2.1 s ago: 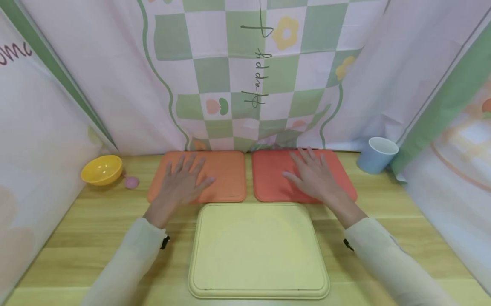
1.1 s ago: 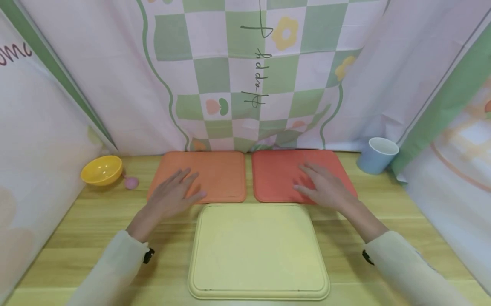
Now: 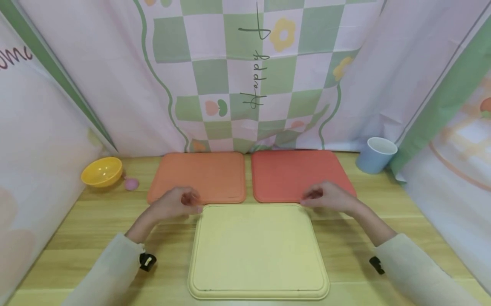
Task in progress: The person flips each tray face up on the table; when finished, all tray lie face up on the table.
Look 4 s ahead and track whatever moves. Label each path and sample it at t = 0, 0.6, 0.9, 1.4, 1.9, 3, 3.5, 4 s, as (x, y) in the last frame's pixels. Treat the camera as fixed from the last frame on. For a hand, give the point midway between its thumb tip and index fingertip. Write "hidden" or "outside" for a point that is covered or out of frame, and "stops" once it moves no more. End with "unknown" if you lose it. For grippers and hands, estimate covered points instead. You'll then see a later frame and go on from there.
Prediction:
yellow tray: (257, 249) (257, 249) (257, 248) (257, 248) (257, 248) (259, 235) (257, 227) (255, 219)
left hand: (211, 205) (213, 210) (214, 212) (214, 214) (214, 214) (238, 188) (268, 167) (279, 150)
right hand: (312, 200) (315, 209) (315, 208) (313, 209) (311, 207) (304, 175) (295, 158) (284, 143)

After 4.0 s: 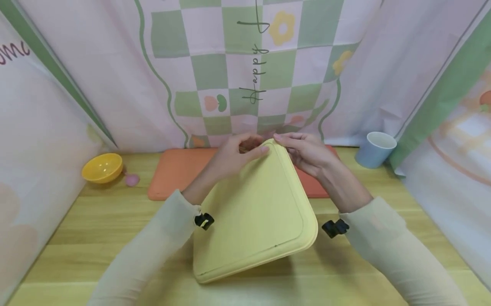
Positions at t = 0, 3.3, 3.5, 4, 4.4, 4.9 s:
yellow tray: (255, 214) (248, 146) (243, 154) (243, 158) (244, 166) (245, 179)
left hand: (278, 145) (200, 93) (203, 95) (205, 110) (200, 127) (199, 147)
right hand: (283, 138) (286, 183) (290, 178) (301, 169) (307, 165) (310, 163)

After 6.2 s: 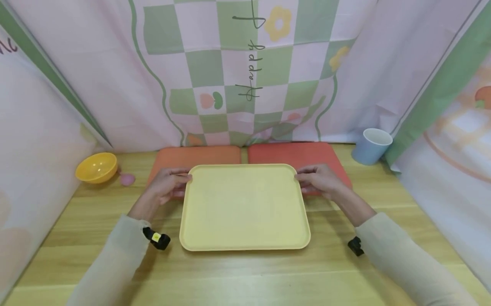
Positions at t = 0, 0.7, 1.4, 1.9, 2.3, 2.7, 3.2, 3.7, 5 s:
yellow tray: (245, 207) (246, 218) (246, 229) (247, 240) stops
left hand: (202, 173) (204, 185) (202, 195) (202, 206) (200, 201) (211, 186) (228, 176) (240, 171) (262, 161)
right hand: (305, 174) (306, 187) (306, 196) (307, 206) (307, 202) (310, 189) (316, 177) (323, 167) (338, 159)

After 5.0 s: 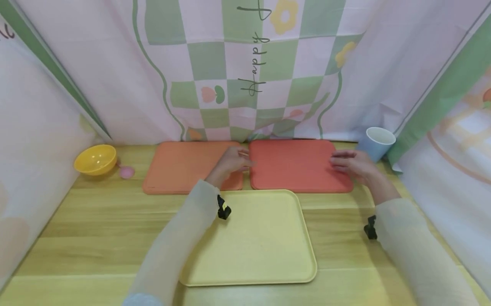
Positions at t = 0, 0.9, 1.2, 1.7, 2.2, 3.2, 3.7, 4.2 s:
red tray: (299, 165) (300, 165) (299, 165) (300, 165) (304, 159) (305, 152) (307, 149) (308, 144)
right hand: (340, 157) (348, 159) (348, 158) (348, 158) (353, 145) (354, 131) (360, 124) unknown

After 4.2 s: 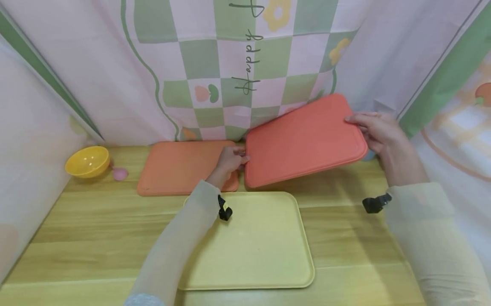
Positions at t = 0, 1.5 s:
red tray: (303, 142) (294, 133)
left hand: (259, 153) (323, 121)

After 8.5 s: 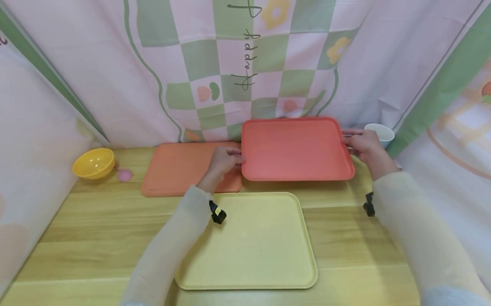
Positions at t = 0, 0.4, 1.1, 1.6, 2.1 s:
red tray: (295, 149) (297, 151) (299, 158) stops
right hand: (350, 135) (351, 137) (347, 143) (347, 144) (347, 148)

